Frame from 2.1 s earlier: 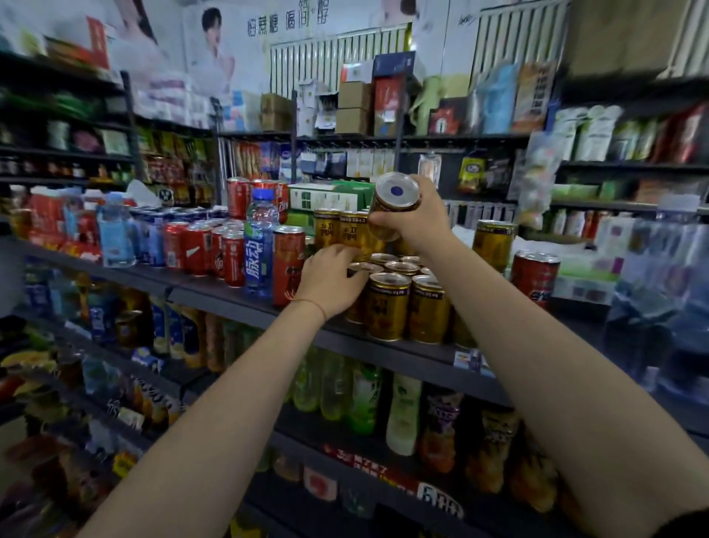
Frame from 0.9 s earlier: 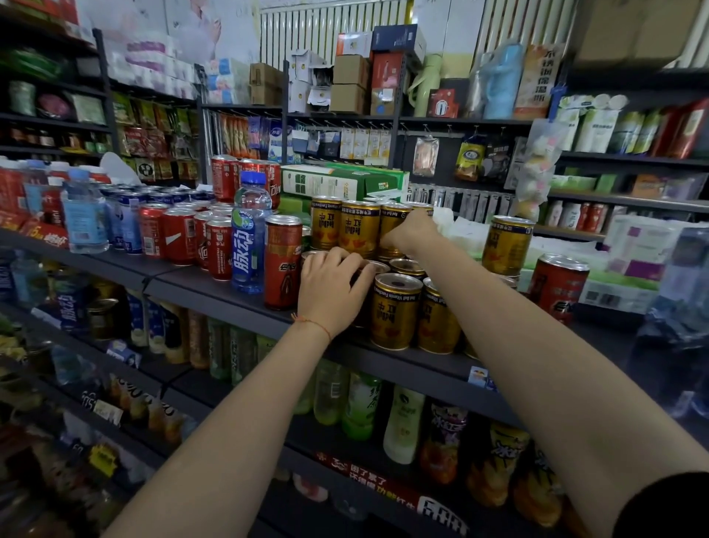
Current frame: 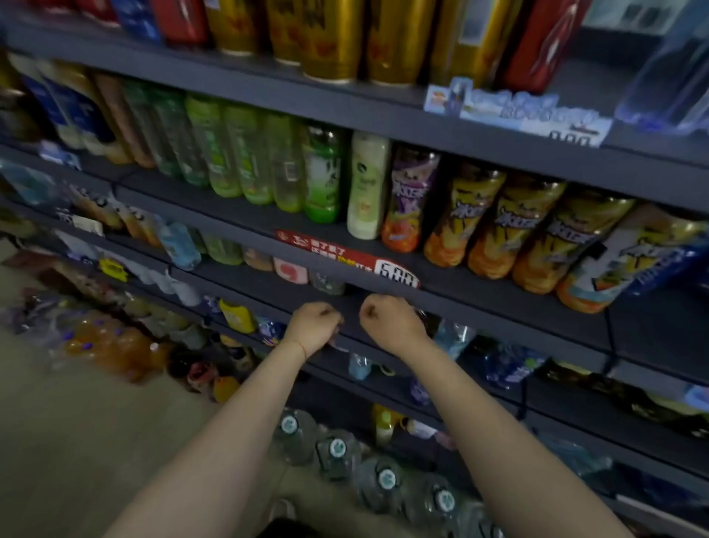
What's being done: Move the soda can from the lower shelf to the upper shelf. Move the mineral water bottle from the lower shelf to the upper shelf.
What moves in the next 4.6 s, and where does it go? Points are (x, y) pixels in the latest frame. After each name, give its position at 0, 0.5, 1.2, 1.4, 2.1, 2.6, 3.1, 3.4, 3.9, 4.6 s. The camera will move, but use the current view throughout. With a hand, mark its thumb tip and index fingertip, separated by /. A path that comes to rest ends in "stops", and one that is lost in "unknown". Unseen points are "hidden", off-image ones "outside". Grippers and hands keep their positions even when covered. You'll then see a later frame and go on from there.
gold soda can: (407, 324) (421, 325) (382, 362) (375, 339) outside outside outside outside outside outside
left hand: (335, 317)/(340, 329) (369, 362)/(378, 368) (398, 380)/(372, 355) (388, 339)/(366, 321) (433, 23)/outside outside outside outside (261, 36)/outside (127, 255)/(134, 264)
right hand: (368, 312)/(372, 327) (395, 342)/(400, 304) (369, 348)/(384, 334) (355, 312)/(361, 308) outside outside outside outside outside (150, 248)/(175, 224)

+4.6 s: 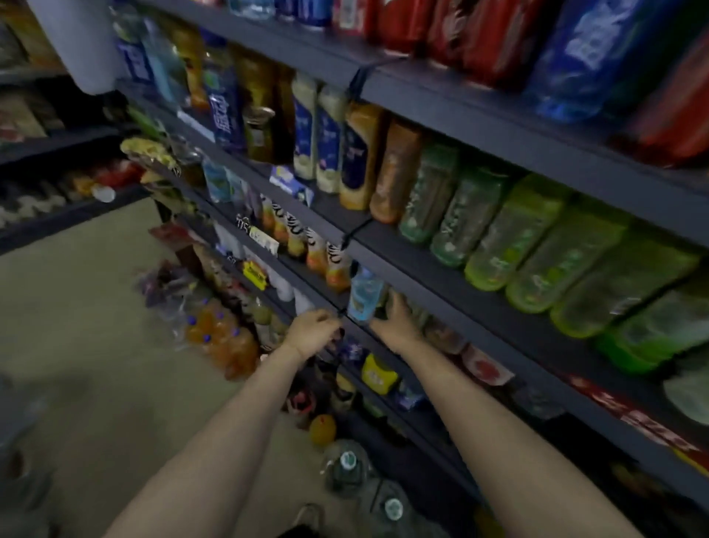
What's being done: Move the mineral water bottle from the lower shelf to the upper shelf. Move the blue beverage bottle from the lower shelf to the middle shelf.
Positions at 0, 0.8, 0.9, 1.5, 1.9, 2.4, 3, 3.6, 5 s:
mineral water bottle with light blue label: (366, 294) (347, 320) (342, 332) (618, 537) hidden hidden hidden hidden hidden
left hand: (340, 320)/(343, 330) (347, 326)/(342, 307) (352, 334)/(352, 324) outside/(694, 532) unknown
right hand: (364, 316)/(386, 289) (341, 310)/(356, 305) (337, 315)/(350, 308) outside/(641, 522) unknown

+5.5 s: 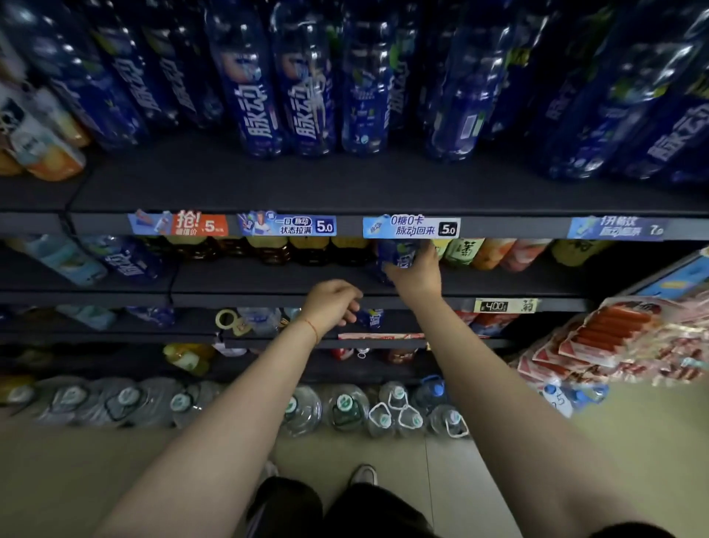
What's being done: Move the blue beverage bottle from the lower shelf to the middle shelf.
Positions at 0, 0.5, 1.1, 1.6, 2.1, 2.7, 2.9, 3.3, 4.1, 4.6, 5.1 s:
dark blue beverage bottle: (397, 257) (379, 267) (284, 344) (118, 139) (221, 94) (413, 102) (422, 91) (426, 88) (420, 84) (411, 98) (411, 98)
left hand: (351, 293)/(361, 299) (344, 296)/(345, 289) (311, 323)/(314, 310) (160, 142)/(117, 101) (223, 144)/(212, 111) (390, 156)/(393, 125) (420, 149)/(418, 111) (427, 141)/(437, 106) (408, 150)/(411, 119) (277, 289)/(293, 291) (284, 337)/(287, 340)
right hand: (384, 266)/(416, 247) (364, 260)/(396, 243) (312, 252)/(297, 302) (135, 216)/(176, 151) (221, 148)/(249, 108) (384, 143)/(430, 120) (397, 138)/(447, 106) (419, 127)/(430, 135) (425, 115)/(426, 130) (313, 295)/(326, 313) (304, 337)/(315, 316)

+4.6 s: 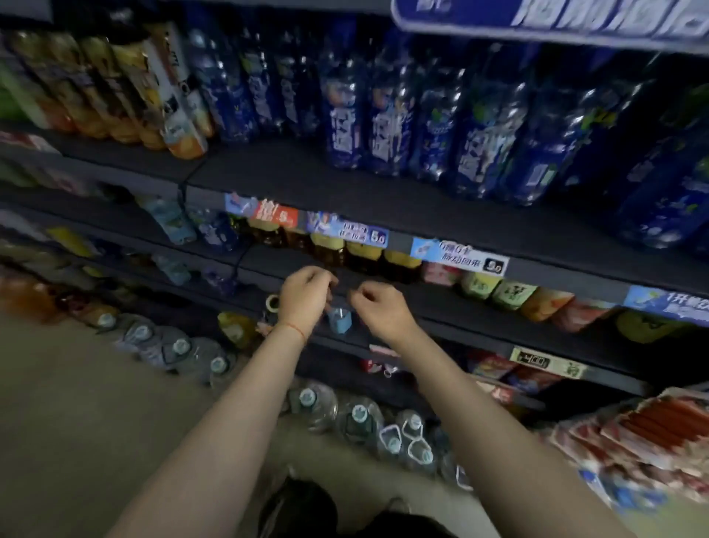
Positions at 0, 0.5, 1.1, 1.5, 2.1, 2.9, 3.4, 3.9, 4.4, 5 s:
mineral water bottle with light blue label: (339, 317) (339, 317) (315, 346) (261, 312) outside outside outside hidden hidden hidden
dark blue beverage bottle: (407, 335) (407, 335) (407, 335) (407, 335) (407, 335) (407, 335) (407, 335) (407, 334) (408, 333) (379, 344)
left hand: (324, 280)/(337, 286) (320, 330)/(322, 333) (304, 335)/(305, 336) (241, 268)/(259, 277) outside outside outside (342, 316)/(347, 325) (357, 340)/(363, 343) (367, 361)/(359, 341)
right hand: (354, 294)/(361, 312) (337, 335)/(352, 319) (306, 352)/(321, 346) (239, 295)/(236, 309) outside outside outside (376, 329)/(373, 338) (396, 335)/(407, 330) (370, 332)/(379, 343)

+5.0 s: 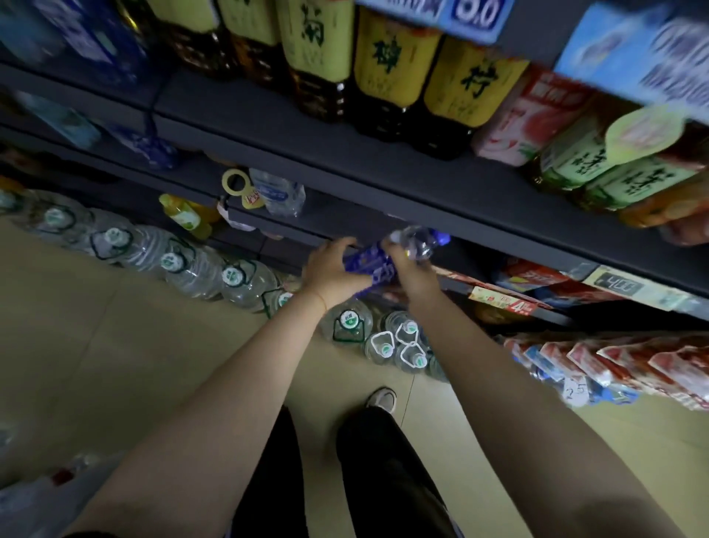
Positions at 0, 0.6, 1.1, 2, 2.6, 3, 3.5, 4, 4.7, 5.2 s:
dark blue beverage bottle: (388, 255) (195, 175) hidden outside outside stops
dark blue beverage bottle: (94, 39) (94, 39) (94, 39) (94, 39) (94, 39) (94, 39) (92, 32) outside hidden hidden
left hand: (377, 283)/(363, 252) (187, 56)/(226, 111) unknown
right hand: (381, 241)/(389, 254) outside/(216, 147) unknown

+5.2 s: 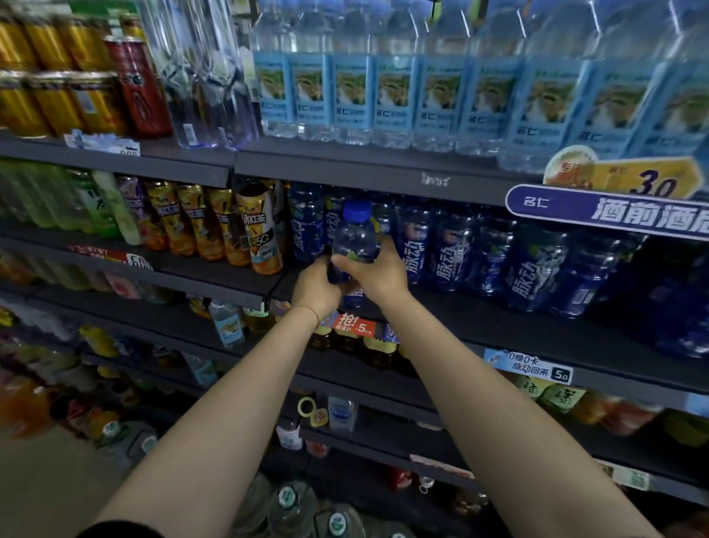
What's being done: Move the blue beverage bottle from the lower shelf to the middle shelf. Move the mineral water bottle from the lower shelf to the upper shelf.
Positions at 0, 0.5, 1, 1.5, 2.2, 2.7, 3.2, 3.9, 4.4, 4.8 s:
dark blue beverage bottle: (354, 250) (333, 233) (338, 229) (330, 232) stops
mineral water bottle with light blue label: (227, 324) (227, 324) (227, 324) (227, 322) (226, 320) (204, 352) (154, 274) (270, 50) (272, 73) (378, 77)
left hand: (355, 279)/(341, 268) (341, 252)/(329, 248) (333, 261)/(329, 240) (233, 300)/(243, 303) (209, 319)/(212, 304) (210, 348)/(209, 335) (159, 262)/(158, 254) (244, 94)/(249, 59) (247, 107)/(254, 83) (340, 114)/(352, 85)
right hand: (335, 257)/(367, 236) (341, 288)/(336, 262) (336, 288)/(339, 247) (259, 305)/(251, 306) (213, 327)/(233, 316) (196, 327)/(210, 339) (133, 301)/(159, 276) (232, 75)/(280, 79) (251, 98)/(305, 81) (351, 107)/(406, 80)

